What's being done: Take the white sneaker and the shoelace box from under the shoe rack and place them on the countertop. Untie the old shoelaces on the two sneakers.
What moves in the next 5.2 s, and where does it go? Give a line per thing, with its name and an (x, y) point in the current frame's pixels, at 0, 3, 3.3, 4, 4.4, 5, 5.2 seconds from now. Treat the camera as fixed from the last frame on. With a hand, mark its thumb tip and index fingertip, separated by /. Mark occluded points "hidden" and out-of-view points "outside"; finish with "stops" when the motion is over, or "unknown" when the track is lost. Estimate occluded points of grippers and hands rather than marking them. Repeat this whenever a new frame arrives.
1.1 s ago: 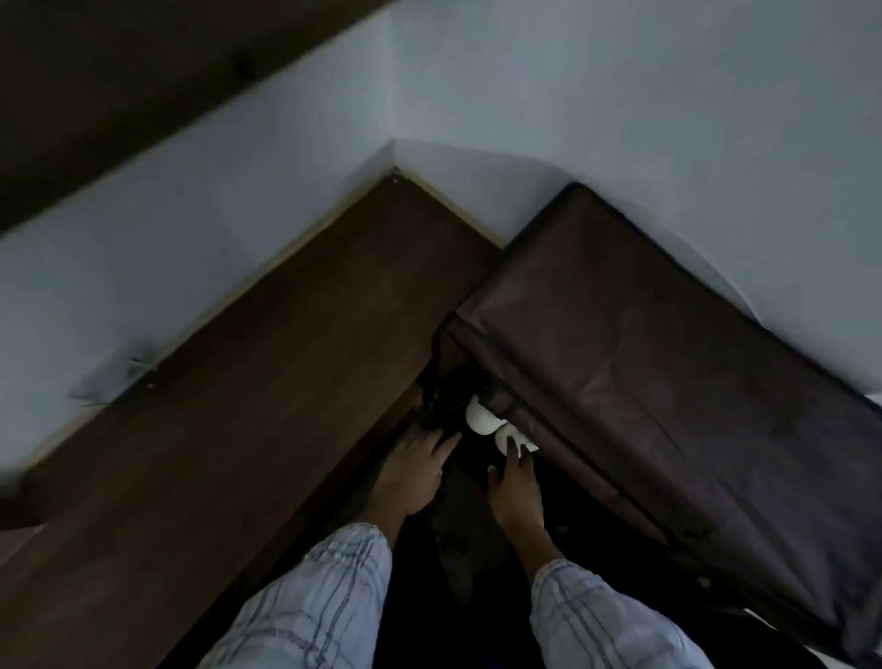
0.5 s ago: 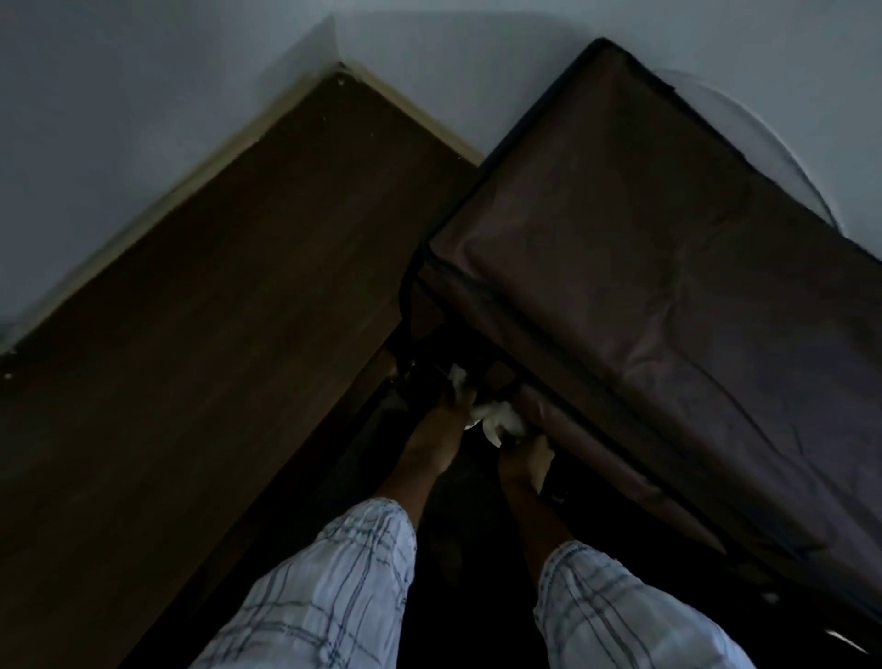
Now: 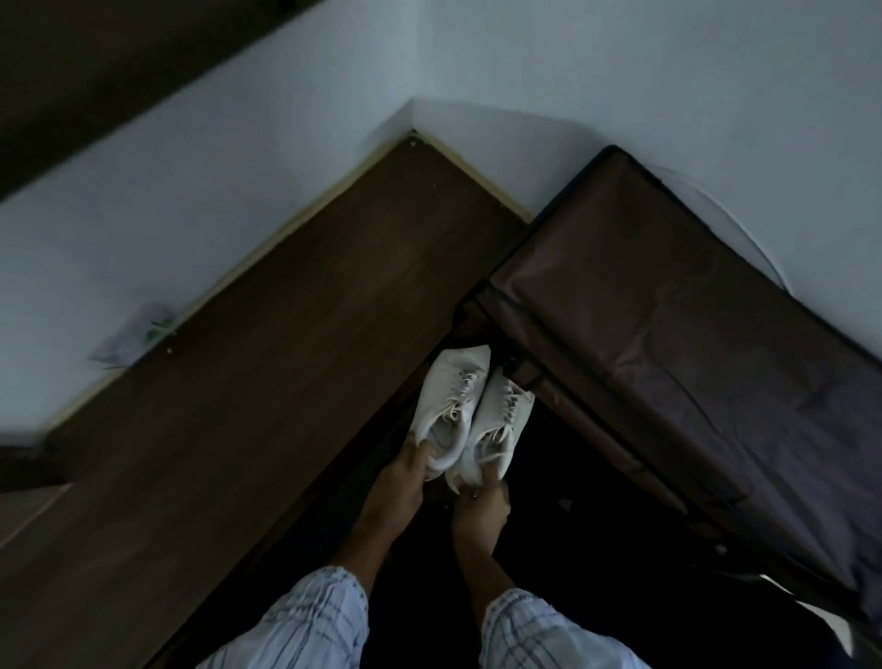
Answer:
white sneaker: (449, 406) (244, 393) stops
white sneaker: (498, 426) (298, 368) (298, 368) (298, 368) (298, 368) (298, 397) (296, 401)
clear plastic shoelace box: hidden (483, 432) (419, 354) (400, 329) stops
left hand: (419, 476)/(429, 452) (470, 461)/(465, 440) (410, 384)/(399, 365) (405, 362)/(390, 335) (317, 411)/(320, 394) (278, 429)/(264, 430) (260, 432)/(251, 438)
right hand: (469, 492)/(481, 456) (492, 470)/(486, 452) (433, 394)/(425, 381) (412, 357)/(407, 339) (357, 395)/(352, 370) (312, 433)/(304, 415) (303, 444)/(294, 423)

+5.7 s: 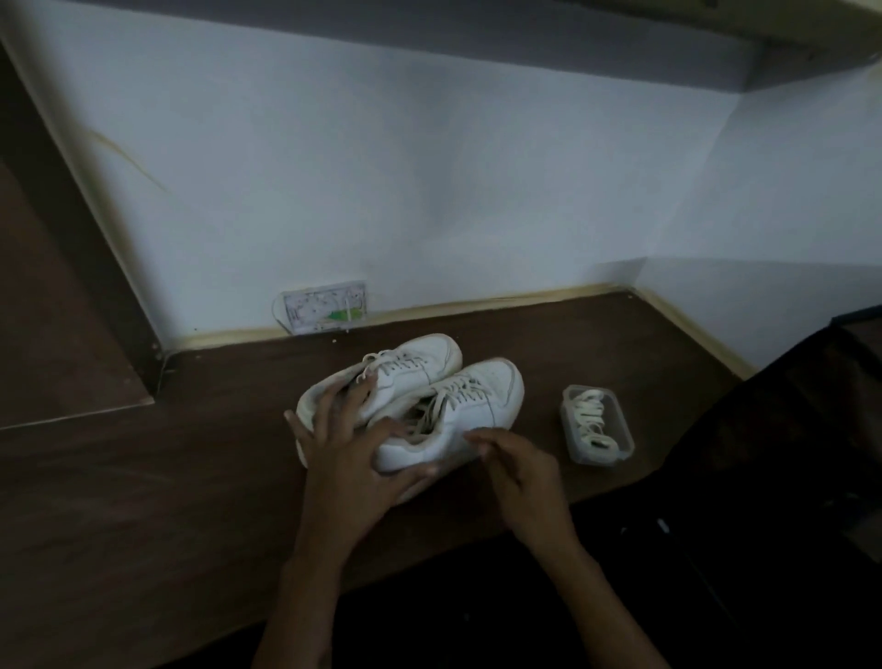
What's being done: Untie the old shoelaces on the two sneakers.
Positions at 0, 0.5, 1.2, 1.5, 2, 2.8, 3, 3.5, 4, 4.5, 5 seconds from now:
white sneaker: (387, 378) (369, 354) (476, 388) (481, 398) (501, 413) stops
white sneaker: (455, 418) (437, 436) (426, 437) (422, 433) (423, 434) (423, 434) (423, 434) (420, 434) (417, 434) (421, 436) (411, 435)
white shoelace: (449, 397) (449, 397) (449, 397) (449, 397) (420, 408) (427, 410) (427, 411) (422, 412) (416, 412) (425, 412) (414, 413)
left hand: (439, 468)/(413, 444) (422, 422)/(365, 375) (404, 429)/(393, 372) (396, 415)/(411, 366) (404, 383)/(409, 379) (287, 363)/(300, 365) (332, 390)/(296, 360) (416, 389)/(415, 374) (402, 388)/(405, 378) (413, 386)/(415, 381) (390, 369)/(393, 372)
right hand: (489, 451)/(464, 431) (435, 384)/(443, 334) (470, 447)/(507, 430) (484, 447)/(511, 416) (422, 398)/(420, 361) (510, 357)/(507, 356) (504, 368)/(528, 344) (432, 412)/(445, 381) (426, 413)/(453, 372) (423, 420)/(439, 376) (381, 455)/(438, 381)

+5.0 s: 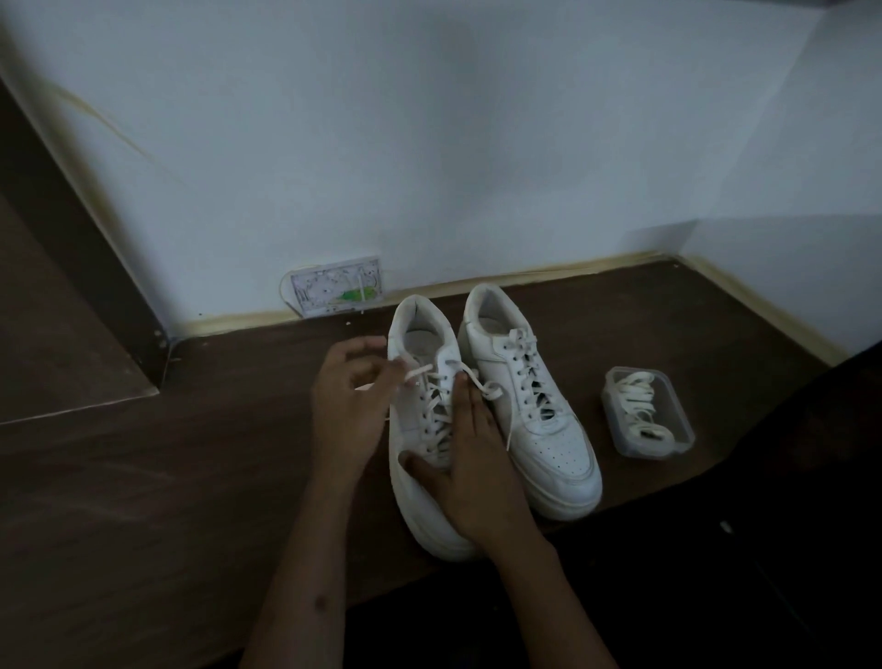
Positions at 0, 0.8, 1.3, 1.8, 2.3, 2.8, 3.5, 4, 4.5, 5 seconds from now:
white shoelace: (436, 401) (435, 401) (436, 401) (438, 401) (433, 398) (434, 401) (429, 401) (400, 399) (436, 417) (439, 419)
left hand: (405, 352)/(408, 356) (401, 376)/(396, 382) (387, 352)/(387, 355) (417, 368)/(415, 362) (365, 342)/(342, 326) (384, 373)/(391, 363) (367, 410)/(374, 397) (315, 440)/(320, 421) (433, 389)/(426, 338) (443, 392)/(418, 342)
right hand: (397, 451)/(460, 365) (397, 450)/(461, 364) (394, 450)/(459, 362) (390, 455)/(462, 365) (397, 450)/(462, 363) (390, 455)/(463, 364) (398, 450)/(458, 363) (400, 441)/(469, 360) (444, 373)/(428, 348) (446, 364)/(436, 364)

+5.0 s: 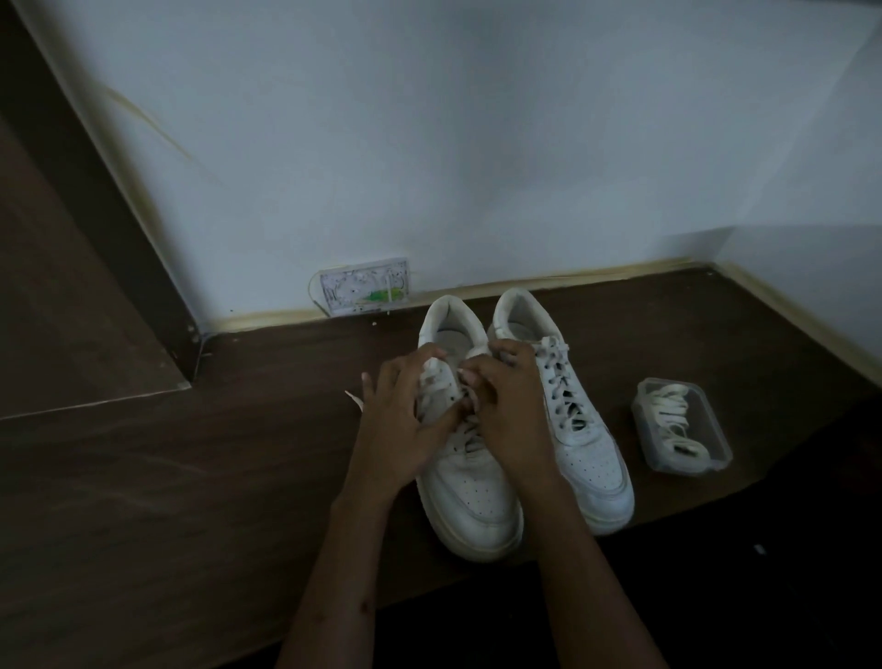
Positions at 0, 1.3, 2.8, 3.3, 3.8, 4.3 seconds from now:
right hand: (477, 370)/(465, 369) (467, 373)/(457, 371) (471, 368)/(461, 368) (584, 349)/(585, 321) (467, 380)/(459, 383) (463, 387)/(452, 386)

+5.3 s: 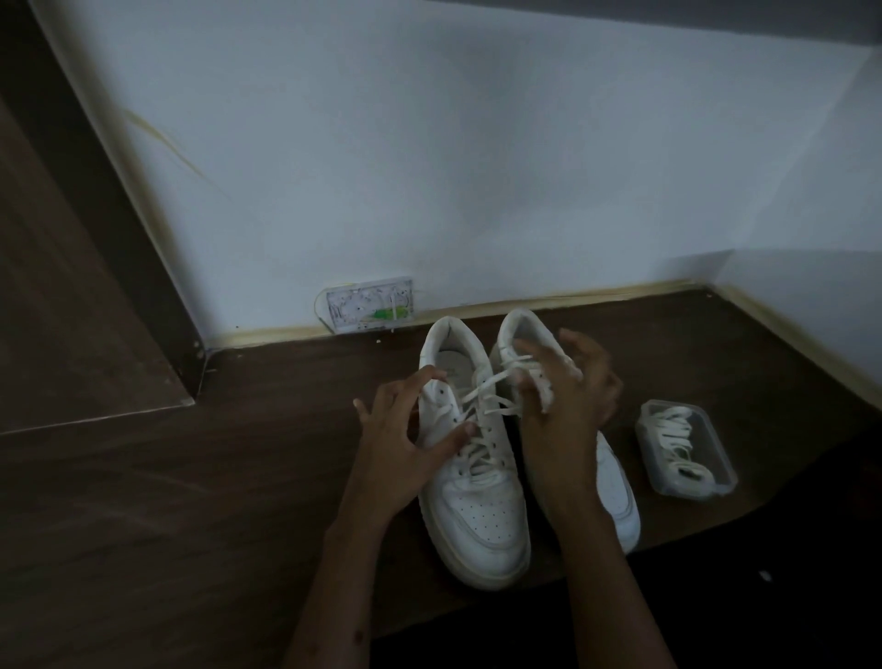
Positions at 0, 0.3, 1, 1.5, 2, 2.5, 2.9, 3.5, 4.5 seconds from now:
white sneaker: (474, 452) (471, 455) (473, 453) (474, 454) (474, 445) (466, 447) (467, 445) stops
white shoelace: (480, 428) (475, 444) (474, 439) (479, 436) (503, 415) (480, 433) (481, 431) (469, 421) (473, 428)
left hand: (479, 428)/(449, 371) (477, 426)/(449, 368) (480, 423)/(447, 367) (474, 416)/(451, 373) (469, 405)/(469, 395) (470, 394)/(470, 398) (476, 398)/(460, 392) (382, 373)/(391, 377) (461, 390)/(448, 380)
right hand: (516, 362)/(510, 347) (473, 403)/(465, 410) (485, 387)/(482, 367) (552, 374)/(558, 361) (471, 453)/(497, 420) (423, 498)/(511, 410) (426, 499)/(504, 413) (422, 491)/(508, 403) (412, 479)/(493, 407)

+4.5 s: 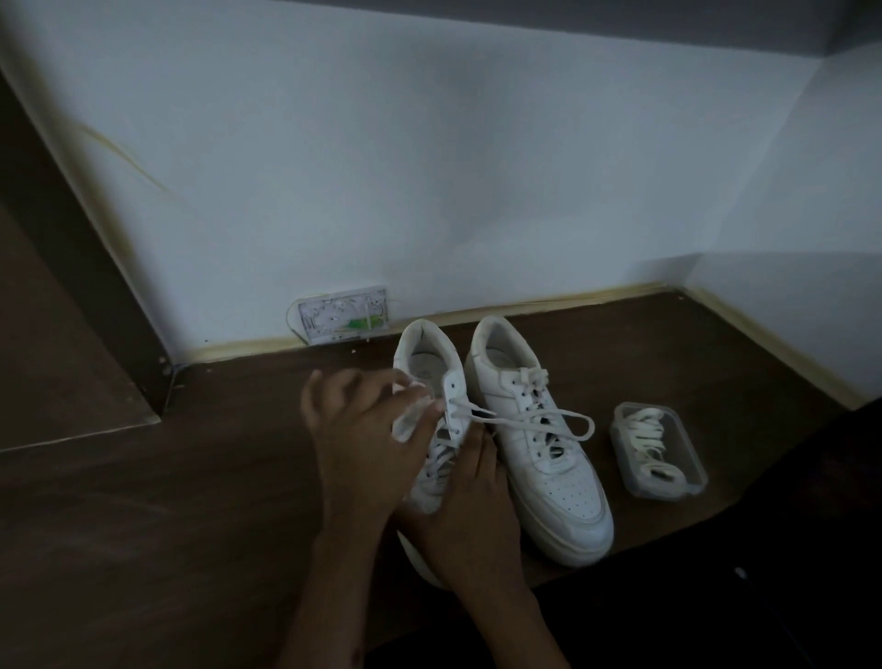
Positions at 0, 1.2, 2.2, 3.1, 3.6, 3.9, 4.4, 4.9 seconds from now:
white shoelace: (444, 437) (441, 437) (440, 435) (441, 439) (441, 443) (434, 433) (424, 425) (423, 428)
left hand: (430, 399)/(419, 390) (404, 406)/(418, 398) (402, 397)/(405, 406) (413, 406)/(419, 405) (425, 404)/(420, 394) (346, 381)/(348, 381) (297, 398)/(291, 398) (299, 429)/(303, 424)
right hand: (384, 491)/(467, 415) (385, 491)/(473, 412) (394, 466)/(457, 407) (387, 485)/(466, 413) (385, 483)/(468, 407) (386, 495)/(476, 402) stops

